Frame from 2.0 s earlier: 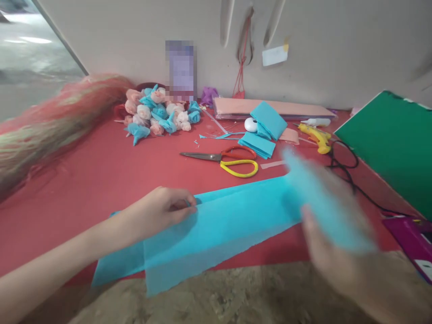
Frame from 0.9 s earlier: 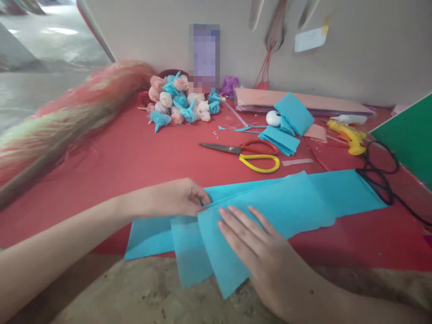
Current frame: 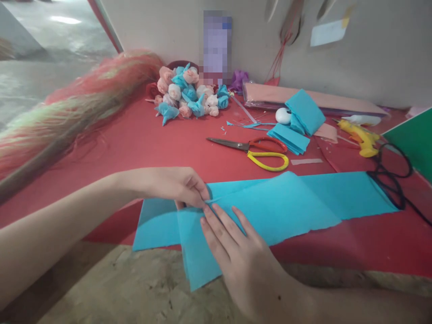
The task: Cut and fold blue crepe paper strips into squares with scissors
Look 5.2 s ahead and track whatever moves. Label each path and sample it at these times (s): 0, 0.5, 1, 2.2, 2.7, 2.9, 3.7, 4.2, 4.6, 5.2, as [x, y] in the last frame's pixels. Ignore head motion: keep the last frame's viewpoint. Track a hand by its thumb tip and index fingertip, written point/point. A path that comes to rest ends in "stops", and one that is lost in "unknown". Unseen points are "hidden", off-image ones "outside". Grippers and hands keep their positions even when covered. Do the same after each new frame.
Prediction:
blue crepe paper strip: [260, 219] [254, 216] [254, 220] [261, 216] [260, 224] [255, 227] [254, 227] [253, 230] [245, 231] [249, 229]
left hand: [207, 211]/[206, 217] [201, 222]/[201, 218] [201, 220]/[200, 218] [236, 234]/[241, 248] [256, 236]/[277, 225] [278, 235]/[296, 214] [310, 212]/[304, 189] [308, 224]/[326, 214] [305, 225]/[323, 211] [305, 216]/[318, 201]
right hand: [219, 253]/[201, 222] [223, 272]/[210, 259] [223, 283]/[213, 278] [216, 286]/[210, 278] [216, 286]/[213, 279] [216, 287]/[215, 284] [218, 289]/[216, 287] [220, 289]/[214, 280] [333, 242]/[307, 237] [349, 243]/[332, 228]

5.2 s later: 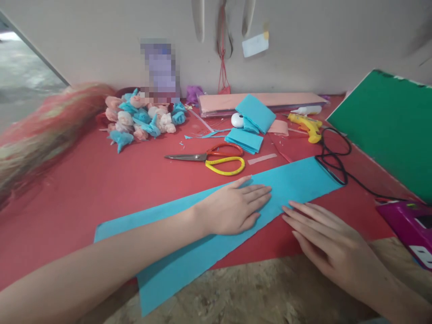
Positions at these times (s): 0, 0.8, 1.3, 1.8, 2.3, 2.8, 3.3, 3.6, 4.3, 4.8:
blue crepe paper strip: [213, 241] [211, 241] [211, 242] [211, 240] [213, 238] [215, 237] [215, 237] [215, 237] [211, 234] [211, 229]
left hand: [260, 215]/[272, 197] [249, 203]/[270, 183] [249, 204]/[267, 179] [248, 203]/[261, 169] [249, 201]/[261, 161] [249, 202]/[258, 162] [249, 201]/[262, 178] [245, 200]/[263, 179] [253, 193]/[259, 167] [253, 164]/[253, 168]
right hand: [300, 232]/[284, 220] [263, 190]/[272, 199] [262, 188]/[258, 184] [259, 191]/[255, 178] [248, 188]/[261, 197] [249, 183]/[252, 185] [251, 182]/[251, 182] [252, 181]/[250, 182] [262, 191]/[263, 197] [281, 193]/[278, 202]

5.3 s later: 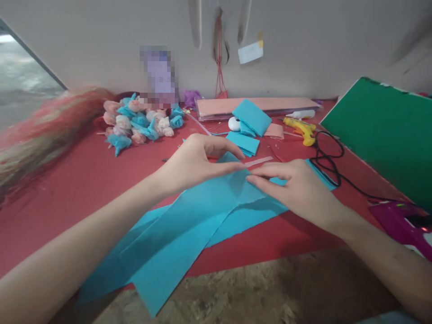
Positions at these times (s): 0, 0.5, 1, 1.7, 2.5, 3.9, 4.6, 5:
blue crepe paper strip: [196, 223] [189, 226] [193, 223] [235, 209] [241, 185] [246, 233] [239, 232] [234, 224]
left hand: [243, 166]/[242, 164] [232, 167]/[233, 171] [233, 166]/[233, 170] [235, 201]/[218, 207] [219, 192]/[223, 193] [211, 199]/[226, 189] [210, 195]/[226, 198] [220, 193]/[235, 208]
right hand: [247, 177]/[243, 186] [262, 191]/[258, 196] [242, 177]/[234, 177] [276, 150]/[276, 154] [244, 190]/[235, 181] [241, 199]/[231, 192] [246, 194]/[233, 196] [256, 192]/[237, 197]

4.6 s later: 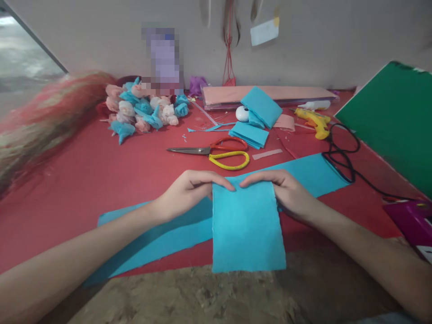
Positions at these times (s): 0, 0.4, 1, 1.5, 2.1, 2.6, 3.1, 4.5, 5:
blue crepe paper strip: [247, 225] [243, 217] [245, 191] [245, 190] [243, 186] [243, 181] [242, 186] [248, 249] [231, 260]
left hand: [217, 186]/[234, 190] [230, 183]/[245, 200] [232, 191]/[240, 207] [232, 202]/[246, 201] [237, 199]/[241, 188] [229, 188]/[238, 186] [229, 194]/[237, 194] [210, 176]/[253, 220] [238, 224]/[228, 233]
right hand: [255, 187]/[241, 188] [266, 185]/[246, 189] [267, 168]/[252, 164] [270, 169]/[253, 161] [279, 174]/[255, 160] [283, 173]/[258, 157] [287, 148]/[265, 170] [262, 205]/[292, 212] [246, 231]/[271, 233]

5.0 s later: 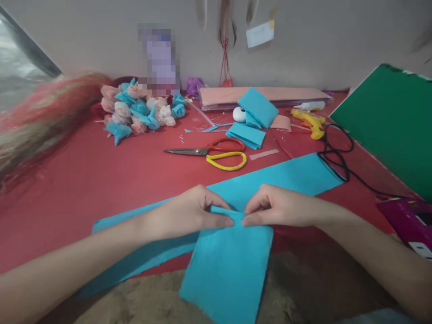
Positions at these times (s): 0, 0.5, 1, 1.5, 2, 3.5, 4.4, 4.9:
blue crepe paper strip: [228, 261] [232, 235] [245, 247] [256, 228] [244, 226] [241, 202] [244, 210] [242, 219]
left hand: [236, 225]/[226, 234] [233, 202]/[228, 204] [233, 216]/[240, 211] [208, 185]/[198, 206] [229, 192]/[204, 206] [219, 187]/[221, 195] [211, 196]/[218, 201] [207, 203]/[219, 209]
right hand: [243, 231]/[268, 233] [246, 194]/[245, 201] [238, 198]/[237, 206] [254, 188]/[252, 192] [251, 183]/[246, 189] [258, 186]/[251, 189] [265, 193]/[261, 200] [264, 198]/[263, 209]

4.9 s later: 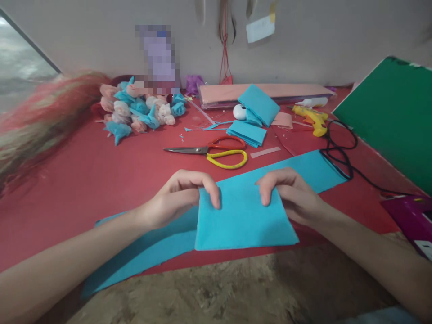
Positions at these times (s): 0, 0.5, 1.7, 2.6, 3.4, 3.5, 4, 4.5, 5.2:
blue crepe paper strip: [243, 218] [241, 220] [235, 245] [235, 230] [239, 222] [246, 211] [235, 217] [234, 188] [235, 221]
left hand: [207, 202]/[219, 208] [206, 203]/[217, 217] [218, 193]/[214, 240] [218, 198]/[216, 237] [227, 196]/[227, 227] [220, 190]/[211, 227] [227, 207]/[238, 202] [226, 187]/[224, 209] [230, 194]/[230, 199]
right hand: [265, 196]/[265, 207] [266, 199]/[269, 211] [264, 201]/[250, 235] [242, 210]/[243, 213] [235, 195]/[241, 198] [242, 186]/[246, 189] [238, 194]/[247, 204] [244, 188]/[248, 192] [232, 205]/[236, 213]

